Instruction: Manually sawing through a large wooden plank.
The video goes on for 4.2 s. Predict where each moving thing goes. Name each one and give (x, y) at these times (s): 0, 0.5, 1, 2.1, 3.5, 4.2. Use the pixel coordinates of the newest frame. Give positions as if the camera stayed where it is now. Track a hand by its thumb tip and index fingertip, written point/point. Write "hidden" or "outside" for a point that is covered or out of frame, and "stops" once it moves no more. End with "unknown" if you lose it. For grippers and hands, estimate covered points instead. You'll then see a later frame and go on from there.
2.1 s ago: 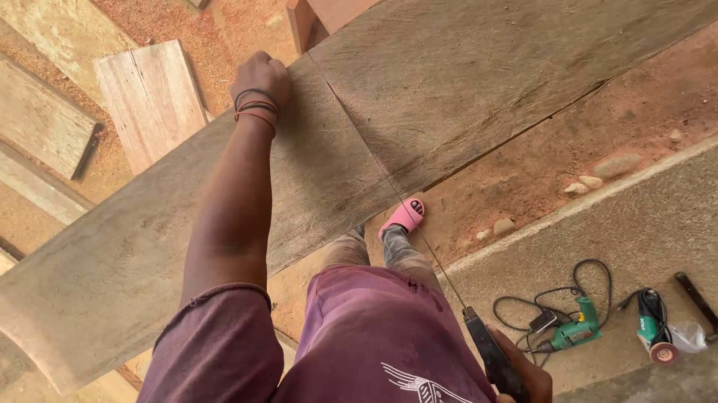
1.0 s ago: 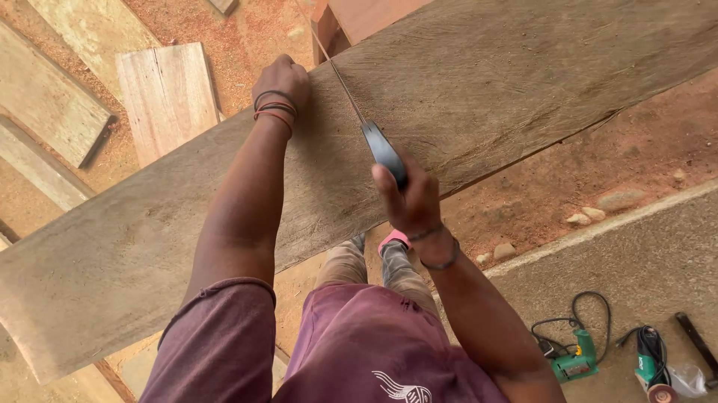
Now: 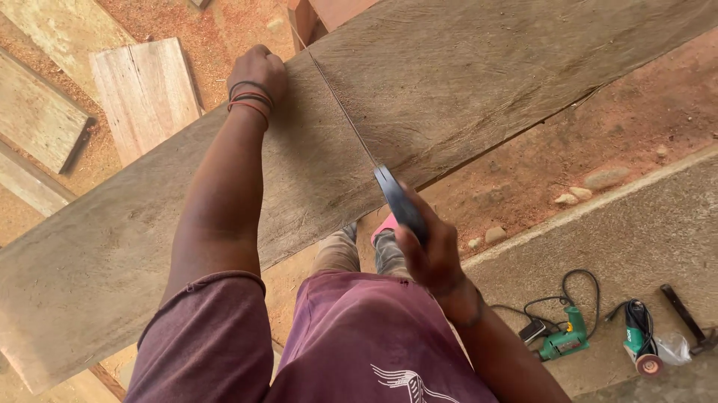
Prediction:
hand saw with black handle: (359, 137) (341, 113) (424, 255) (327, 92) (383, 179) (395, 190)
right hand: (400, 225)/(406, 183) (379, 187)/(383, 152) (479, 367)/(481, 334) (359, 157)/(365, 129) (429, 272)/(430, 231) (449, 299)/(450, 258)

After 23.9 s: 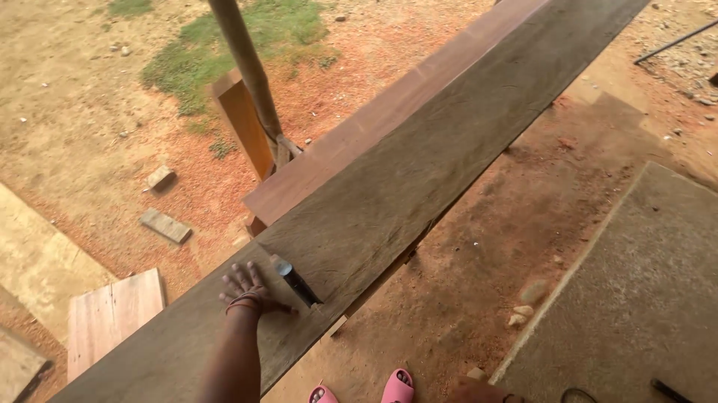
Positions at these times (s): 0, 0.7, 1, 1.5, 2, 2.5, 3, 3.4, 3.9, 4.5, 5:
hand saw with black handle: (287, 275) (279, 254) (292, 264) (331, 297) (299, 267) (381, 351) (327, 292) (355, 325) (378, 347) (325, 291) (316, 287)
left hand: (298, 311)/(248, 262) (292, 293)/(234, 260) (301, 305)/(249, 265) (309, 303)/(259, 258) (309, 300)/(256, 256) (312, 305)/(261, 259) stops
right hand: outside/(442, 400) (258, 258)/(272, 242) (256, 245)/(275, 252) (351, 323)/(345, 308) (313, 289)/(315, 273) outside/(429, 378) (352, 323)/(350, 304) (385, 362)/(381, 340) outside/(418, 374) (352, 325)/(349, 308) (338, 317)/(339, 300)

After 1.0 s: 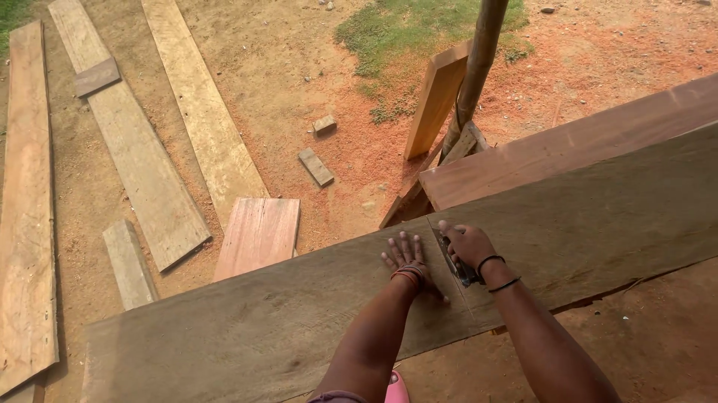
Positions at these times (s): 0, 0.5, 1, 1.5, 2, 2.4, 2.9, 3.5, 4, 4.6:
hand saw with black handle: (451, 253) (488, 308) (468, 263) (521, 393) (485, 302) (501, 350) (518, 387) (483, 299) (476, 290) (513, 380)
left hand: (450, 297)/(415, 234) (460, 301)/(428, 233) (461, 297)/(427, 231) (461, 304)/(429, 234) stops
right hand: (443, 223)/(449, 236) (527, 355)/(517, 334) (498, 298)/(500, 282) outside (528, 356)/(525, 334) outside/(547, 391) outside (527, 358)/(521, 336) (514, 340)/(513, 322) outside

